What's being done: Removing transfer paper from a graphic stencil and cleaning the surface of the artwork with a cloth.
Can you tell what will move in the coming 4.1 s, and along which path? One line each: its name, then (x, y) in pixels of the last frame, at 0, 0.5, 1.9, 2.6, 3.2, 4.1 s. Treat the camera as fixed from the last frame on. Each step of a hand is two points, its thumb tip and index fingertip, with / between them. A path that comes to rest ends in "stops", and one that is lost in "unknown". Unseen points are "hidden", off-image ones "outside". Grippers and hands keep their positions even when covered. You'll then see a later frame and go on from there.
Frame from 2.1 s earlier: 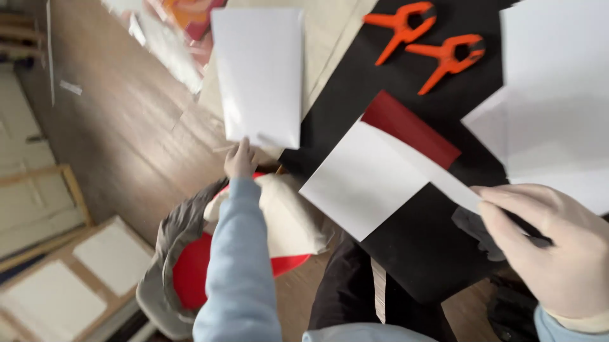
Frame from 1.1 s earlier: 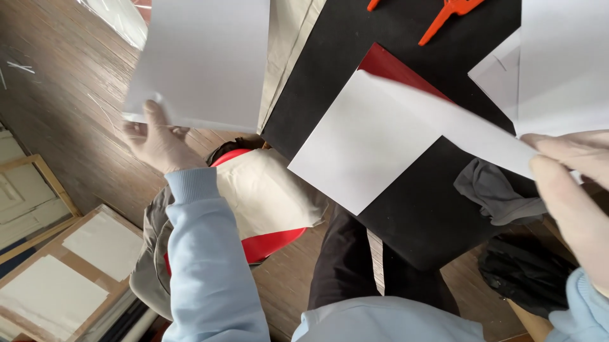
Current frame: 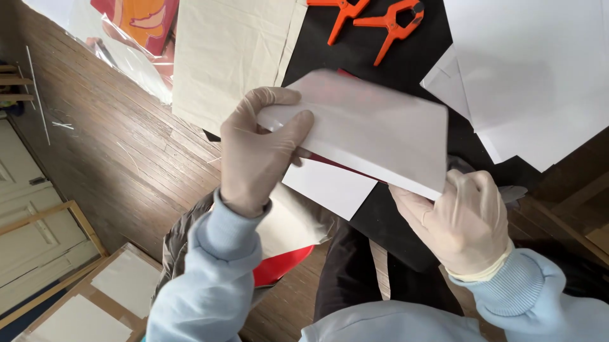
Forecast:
translucent white transfer sheet: (366, 128) (367, 131) (394, 118) (371, 123) (370, 123) (369, 131)
red sheet with figure print: (338, 164) (338, 159) (355, 168) (350, 175) (364, 181) (299, 132)
left hand: (308, 115)/(295, 100) (303, 102)/(299, 102) (340, 123)/(345, 115) (342, 194)/(326, 132) (338, 176)/(357, 154) (341, 199)/(329, 199)
right hand: (404, 183)/(398, 165) (406, 188)/(404, 172) (395, 192)/(396, 183) (387, 191)/(399, 171) (387, 197)/(377, 179) (385, 198)/(375, 178)

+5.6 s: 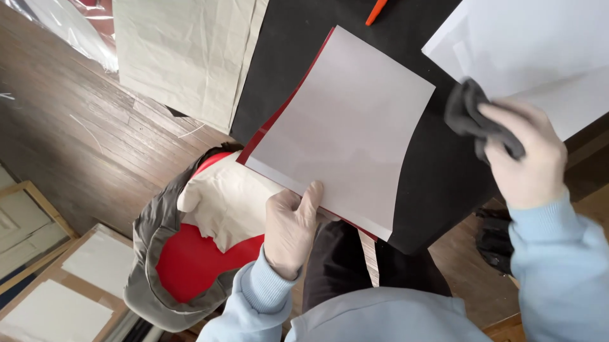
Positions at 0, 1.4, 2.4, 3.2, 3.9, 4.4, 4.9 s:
translucent white transfer sheet: (341, 133) (319, 127) (318, 136) (329, 131) (322, 127) (327, 126) (328, 122)
red sheet with figure print: (265, 131) (243, 123) (241, 130) (252, 128) (248, 138) (250, 138) (253, 138)
dark grey cloth: (476, 116) (345, 57) (304, 70) (324, 106) (331, 129) (357, 97) (352, 78)
left hand: (317, 184)/(326, 206) (313, 176)/(321, 196) (310, 177)/(320, 198) (308, 174)/(318, 191) (304, 174)/(315, 191) (305, 176)/(312, 196) (304, 177)/(311, 195)
right hand: (489, 140)/(485, 114) (370, 84)/(356, 68) (337, 88)/(312, 69) (350, 122)/(330, 108) (361, 142)/(340, 127) (379, 113)/(366, 97) (369, 113)/(356, 98)

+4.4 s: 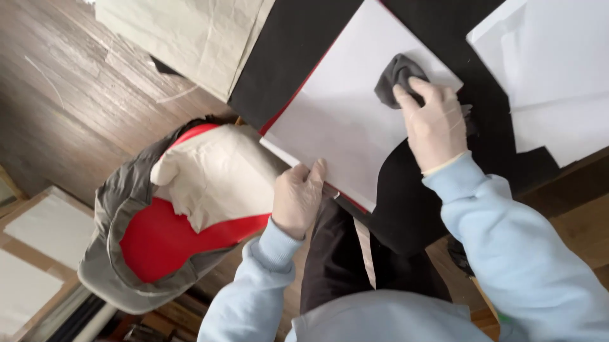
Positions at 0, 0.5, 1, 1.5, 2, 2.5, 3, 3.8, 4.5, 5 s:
translucent white transfer sheet: (352, 109) (351, 106) (346, 106) (352, 107) (348, 106) (349, 112) (347, 107) (345, 104) (359, 102) (366, 94)
red sheet with figure print: (284, 107) (284, 107) (283, 100) (281, 107) (285, 98) (298, 90) (414, 49) stops
dark grey cloth: (402, 81) (408, 57) (331, 134) (326, 91) (360, 54) (361, 57) (359, 54) (340, 61) (402, 57) (338, 136)
left hand: (321, 161)/(321, 184) (317, 162)/(318, 182) (313, 163)/(320, 180) (315, 161)/(315, 184) (309, 160)/(310, 189) (305, 163)/(307, 187) (303, 164)/(302, 169) (301, 157)/(303, 165) (301, 154)/(305, 158) (302, 156)/(304, 159)
right hand: (408, 104)/(397, 85) (400, 102)/(390, 83) (356, 140)/(338, 127) (346, 107)/(333, 86) (365, 87)/(358, 62) (364, 92)/(345, 73) (373, 86)/(355, 64) (353, 91)/(339, 69) (409, 85)/(399, 63) (370, 148)/(352, 130)

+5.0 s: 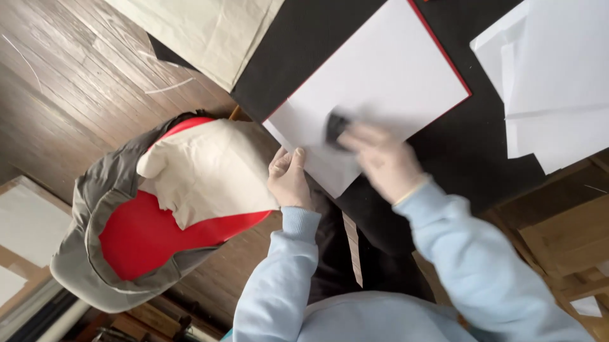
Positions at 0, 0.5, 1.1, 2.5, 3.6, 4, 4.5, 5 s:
dark grey cloth: (341, 131) (350, 146) (374, 88) (279, 119) (328, 183) (361, 119) (332, 180) (362, 98)
right hand: (370, 146)/(355, 126) (364, 161)/(346, 145) (379, 114)/(370, 95) (296, 137)/(280, 122) (345, 186)/(326, 178) (371, 143)/(358, 126) (330, 191)/(317, 178) (368, 135)/(354, 121)

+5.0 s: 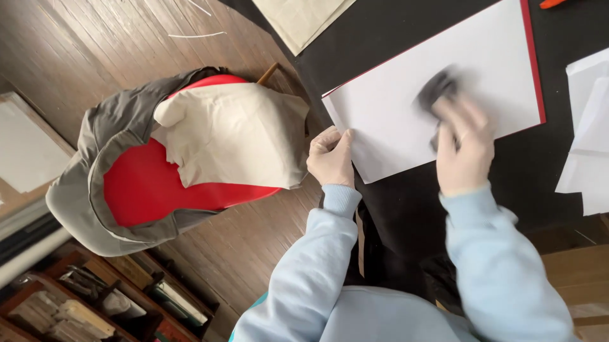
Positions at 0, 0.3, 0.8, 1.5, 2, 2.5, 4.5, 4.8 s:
dark grey cloth: (440, 93) (399, 92) (332, 111) (427, 59) (329, 113) (425, 220) (608, 193) outside
folded beige sheet: (301, 19) (301, 19) (301, 19) (301, 19) (301, 19) (301, 19) (301, 19) outside
orange spring clamp: (552, 4) (552, 4) (552, 4) (552, 4) (552, 4) (552, 4) (552, 4) outside
left hand: (349, 133)/(342, 136) (348, 132)/(337, 131) (345, 135)/(329, 126) (356, 131)/(334, 125) (352, 134)/(337, 132) (346, 133)/(325, 127) outside outside
right hand: (433, 134)/(424, 116) (402, 119)/(394, 97) (341, 127)/(331, 110) (422, 91)/(420, 65) (333, 131)/(323, 114) (451, 211)/(436, 224) (608, 181)/outside outside

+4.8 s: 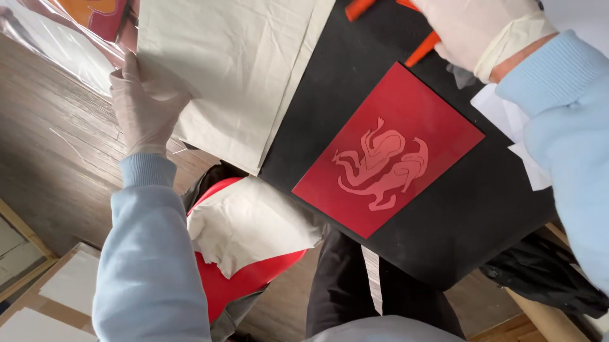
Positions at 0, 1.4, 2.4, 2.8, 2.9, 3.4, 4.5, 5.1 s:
dark grey cloth: (462, 74) (552, 152) (375, 169) (345, 134) (344, 122) (336, 117) (399, 108) (434, 109)
folded beige sheet: (228, 71) hidden (364, 131) stops
right hand: (443, 24)/outside (546, 150)/(550, 133) (390, 182)/(388, 159) (344, 156)/(329, 141) (352, 139)/(334, 124) (349, 134)/(334, 122) (405, 125)/(399, 107) (444, 134)/(436, 110)

